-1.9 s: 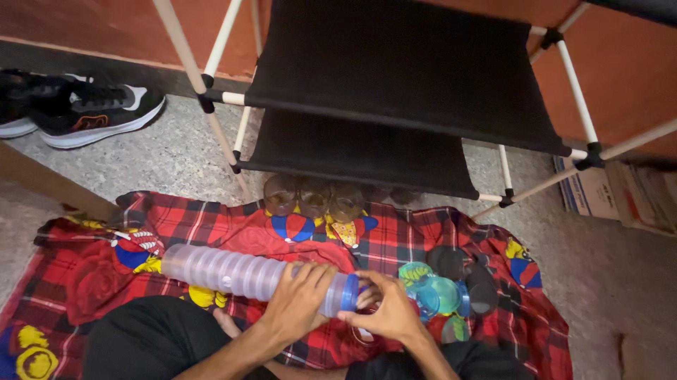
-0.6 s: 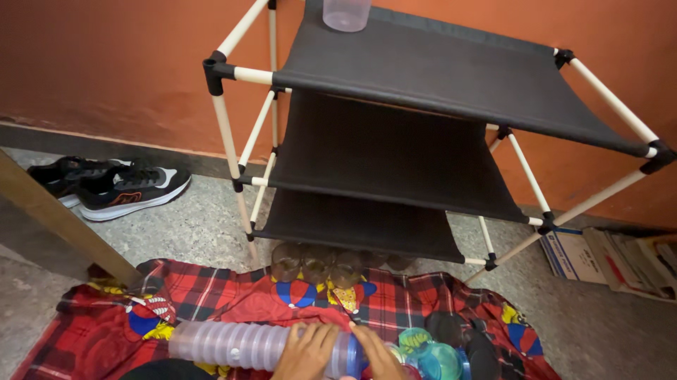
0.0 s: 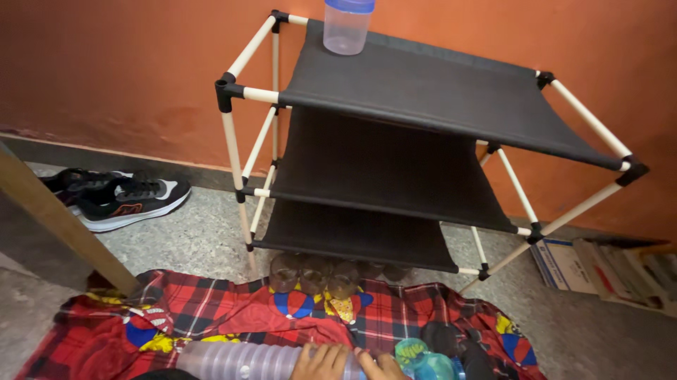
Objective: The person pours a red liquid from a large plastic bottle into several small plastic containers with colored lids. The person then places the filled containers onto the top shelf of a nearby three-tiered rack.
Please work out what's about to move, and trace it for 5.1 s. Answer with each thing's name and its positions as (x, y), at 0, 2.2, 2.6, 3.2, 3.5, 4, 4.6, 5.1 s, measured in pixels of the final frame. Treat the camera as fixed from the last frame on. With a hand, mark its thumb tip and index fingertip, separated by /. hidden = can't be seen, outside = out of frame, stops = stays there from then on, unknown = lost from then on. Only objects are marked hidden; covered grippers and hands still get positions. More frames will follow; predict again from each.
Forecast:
stack of clear plastic containers: (262, 362) hidden (264, 346) (267, 344) (267, 340) (269, 338) (268, 344) (266, 345)
clear container with blue lid: (351, 368) (400, 42) stops
teal plastic lid: hidden hidden hidden (411, 357) (412, 349) (387, 352) (344, 360) (345, 371)
right hand: (364, 356)/(356, 347) (376, 39)/outside (503, 147)/(547, 105) (414, 358)/(426, 330) (412, 367)/(421, 328) (388, 378)/(392, 327) outside/(348, 336) (351, 359)/(353, 370)

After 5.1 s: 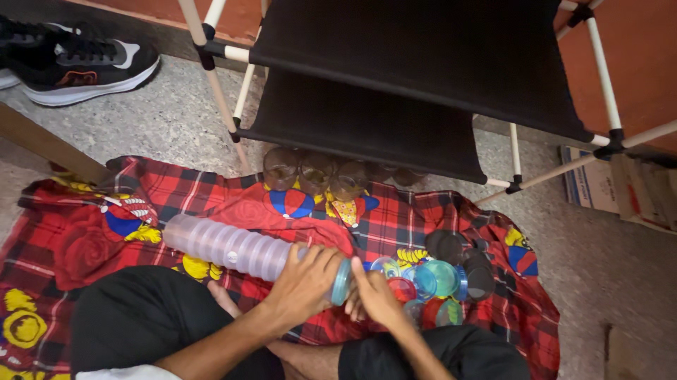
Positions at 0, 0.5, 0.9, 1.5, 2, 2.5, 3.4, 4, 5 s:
stack of clear plastic containers: (252, 254) (255, 256) (254, 258) (263, 257) (266, 260) (264, 257) (254, 254) hidden (256, 248)
teal plastic lid: (342, 282) (344, 284) (344, 278) (350, 282) (357, 284) (359, 283) outside outside hidden
clear plastic container: (328, 278) (331, 280) (330, 276) (335, 278) (341, 281) (341, 280) outside outside hidden
left hand: (332, 298)/(341, 255) (336, 301)/(345, 257) (336, 295)/(341, 252) (339, 300)/(346, 249) (330, 303)/(338, 256) (331, 303)/(339, 254) (318, 255)/(325, 238) (331, 241)/(330, 228) (332, 287)/(330, 240)
right hand: (349, 272)/(351, 280) (347, 277)/(351, 282) (341, 300)/(354, 254) (333, 307)/(354, 260) (340, 291)/(361, 275) (347, 286)/(357, 274) outside outside (459, 249)/(468, 235)

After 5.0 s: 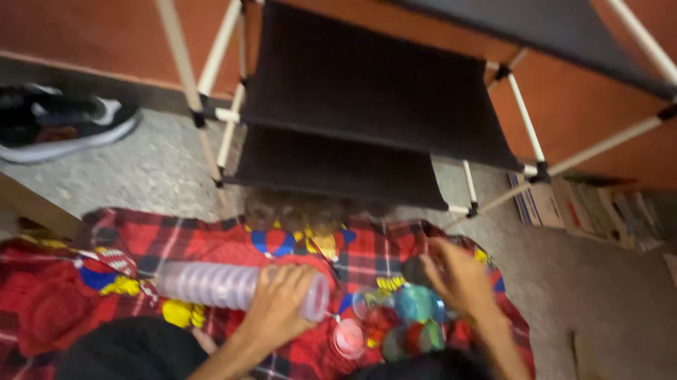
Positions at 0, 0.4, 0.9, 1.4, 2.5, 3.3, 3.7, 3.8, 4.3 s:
teal plastic lid: (417, 303) (415, 300) (408, 274) (372, 307) (329, 304) stops
left hand: (320, 318)/(314, 273) (319, 318)/(321, 267) (323, 315)/(322, 268) (321, 318)/(322, 269) (322, 326)/(326, 279) (326, 322)/(328, 279) (322, 320)/(326, 277) (322, 320)/(326, 278) (325, 327)/(326, 284)
right hand: (432, 269)/(439, 255) (427, 290)/(427, 279) (427, 271)/(428, 268) (399, 272)/(358, 272) (321, 332)/(336, 286) (333, 304)/(337, 301) (330, 330)/(339, 279) (326, 332)/(335, 280) (326, 327)/(335, 293)

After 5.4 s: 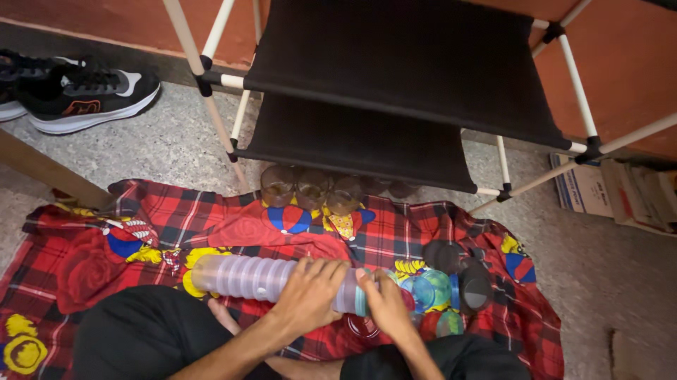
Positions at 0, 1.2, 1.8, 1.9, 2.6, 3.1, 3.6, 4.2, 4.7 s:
stack of clear plastic containers: (275, 282) (257, 275) (265, 270) (267, 269) (275, 264) (264, 275) (274, 271) (271, 267) (277, 269)
teal plastic lid: (361, 293) outside outside outside outside hidden hidden hidden hidden
clear plastic container: (346, 291) outside outside outside outside hidden hidden hidden hidden
teal plastic lid: (433, 289) (433, 289) (433, 289) (433, 289) (433, 289) (433, 289) (429, 286) (440, 264) (371, 269)
left hand: (339, 314)/(345, 263) (324, 277)/(332, 252) (325, 246)/(328, 235) (325, 245)/(329, 234) (324, 259)/(330, 243) (336, 312)/(340, 251) (339, 303)/(342, 247) (339, 297)/(334, 244) (340, 305)/(339, 253)
right hand: (362, 271)/(364, 287) outside outside outside outside (446, 268)/(450, 265) (432, 282)/(430, 271) (449, 264)/(459, 260) (366, 287)/(377, 280)

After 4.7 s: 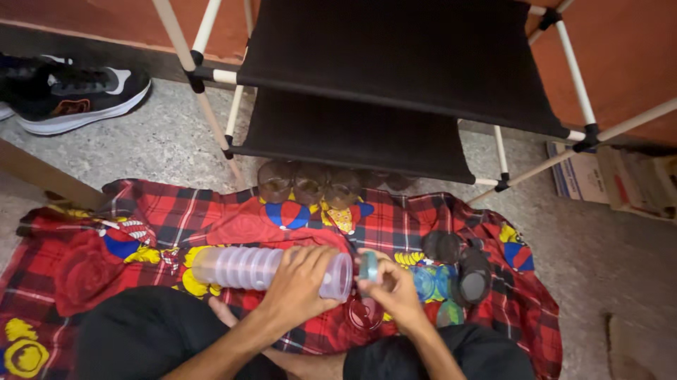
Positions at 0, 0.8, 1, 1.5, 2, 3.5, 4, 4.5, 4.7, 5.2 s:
teal plastic lid: (368, 267) (346, 282) (346, 290) (343, 281) (339, 282) (332, 289) (339, 289) (343, 292) (345, 290) (335, 299)
left hand: (337, 305)/(335, 252) (334, 305)/(339, 256) (333, 313)/(340, 263) (329, 305)/(337, 253) (325, 301)/(336, 252) (328, 314)/(331, 262) (325, 308)/(334, 264) (323, 306)/(337, 264) (326, 311)/(339, 265) (322, 317)/(332, 265)
right hand: (364, 285)/(374, 278) (334, 307)/(350, 262) (339, 279)/(354, 272) (342, 306)/(346, 255) (345, 308)/(342, 266) (332, 314)/(336, 262) (339, 296)/(345, 275) (348, 281)/(348, 293) (345, 300)/(353, 274) (342, 319)/(336, 278)

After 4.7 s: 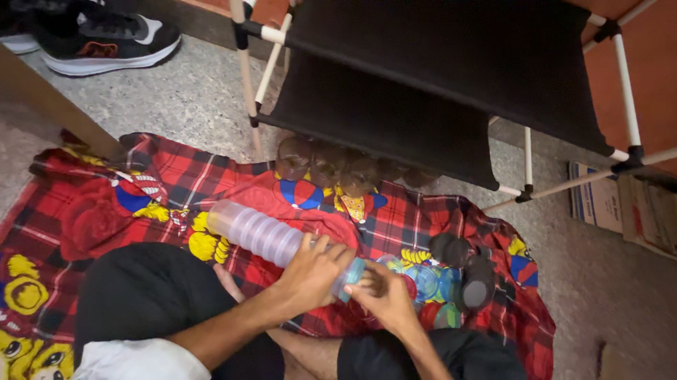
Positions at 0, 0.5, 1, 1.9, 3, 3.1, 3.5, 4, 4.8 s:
stack of clear plastic containers: (281, 245) (270, 253) (271, 253) (277, 248) (278, 251) (278, 250) (279, 252) (272, 257) (280, 252)
right hand: (349, 289)/(360, 264) (347, 307)/(348, 265) (348, 308)/(350, 264) (342, 300)/(356, 252) (344, 288)/(358, 287) (351, 277)/(357, 297) (349, 293)/(358, 269) (357, 265)/(357, 291) (355, 266)/(357, 281)

